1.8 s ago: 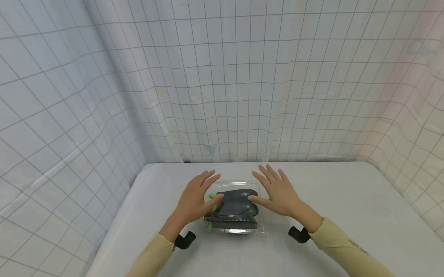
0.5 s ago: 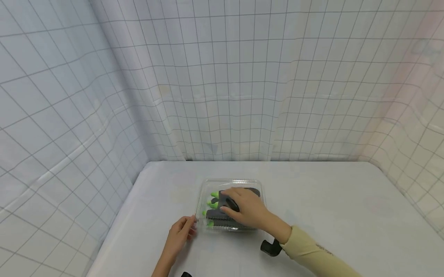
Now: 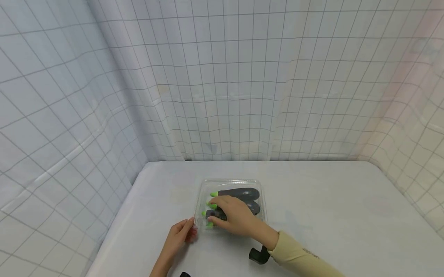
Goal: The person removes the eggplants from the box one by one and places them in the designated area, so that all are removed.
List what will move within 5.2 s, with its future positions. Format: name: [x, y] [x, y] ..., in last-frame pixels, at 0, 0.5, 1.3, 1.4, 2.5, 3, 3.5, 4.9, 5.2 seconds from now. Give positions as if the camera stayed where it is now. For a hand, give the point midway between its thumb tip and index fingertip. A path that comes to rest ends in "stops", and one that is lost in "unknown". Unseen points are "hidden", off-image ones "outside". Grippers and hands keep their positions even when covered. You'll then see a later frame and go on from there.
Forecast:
right hand: [202, 210] [194, 222] [192, 230] [193, 230] [194, 225] [194, 225] [194, 224] [201, 228] [212, 228]

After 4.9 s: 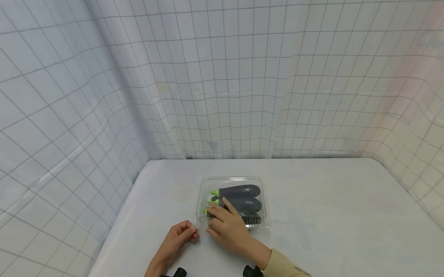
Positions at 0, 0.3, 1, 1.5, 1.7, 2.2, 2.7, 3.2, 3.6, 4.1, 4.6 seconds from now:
left hand: [190, 229] [190, 228] [189, 227] [198, 229] [206, 230] [220, 228] [231, 224] [238, 225] stops
right hand: [202, 227] [214, 227] [244, 229] [248, 228] [250, 228] [250, 228] [252, 227] [253, 228] [262, 228] [259, 225] [259, 223]

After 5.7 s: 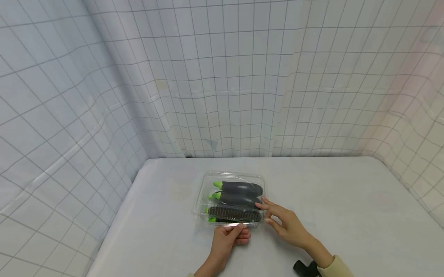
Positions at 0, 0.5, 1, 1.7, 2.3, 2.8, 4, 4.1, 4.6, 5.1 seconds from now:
clear plastic clamshell box: [232, 200] [234, 200] [234, 201] [235, 200] [234, 200] [235, 199] [237, 193] [237, 192] [237, 195] [237, 196]
left hand: [238, 225] [238, 226] [240, 228] [237, 226] [219, 231] [187, 215] [196, 176] [197, 176] [200, 179] [201, 181]
right hand: [259, 221] [260, 214] [262, 216] [265, 212] [264, 207] [264, 201] [261, 176] [259, 175] stops

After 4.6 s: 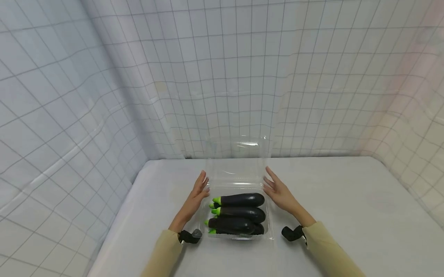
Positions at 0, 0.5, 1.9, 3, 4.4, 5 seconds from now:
left hand: [200, 180] [200, 182] [198, 182] [197, 199] stops
right hand: [257, 177] [256, 178] [256, 179] [254, 179] [226, 222] [225, 221]

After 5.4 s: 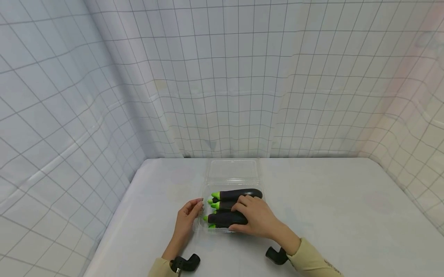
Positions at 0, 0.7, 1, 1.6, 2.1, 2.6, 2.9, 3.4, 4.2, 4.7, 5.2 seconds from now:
dark purple eggplant with green stem: [228, 219] [227, 213] [229, 209] [251, 184] [276, 179] [280, 181] [281, 181] stops
right hand: [223, 220] [226, 215] [228, 210] [249, 190] [270, 181] [275, 181] [275, 181] [276, 182] [276, 182] stops

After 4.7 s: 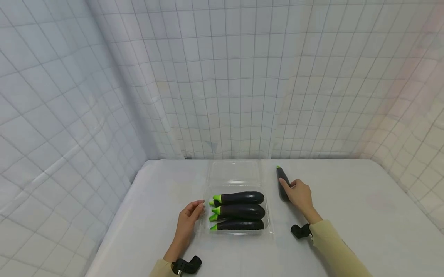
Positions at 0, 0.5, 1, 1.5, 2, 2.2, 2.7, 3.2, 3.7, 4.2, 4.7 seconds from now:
right hand: [279, 183] [281, 185] [282, 183] [283, 177] [262, 181] [250, 187] [239, 202] [237, 208] [237, 210] stops

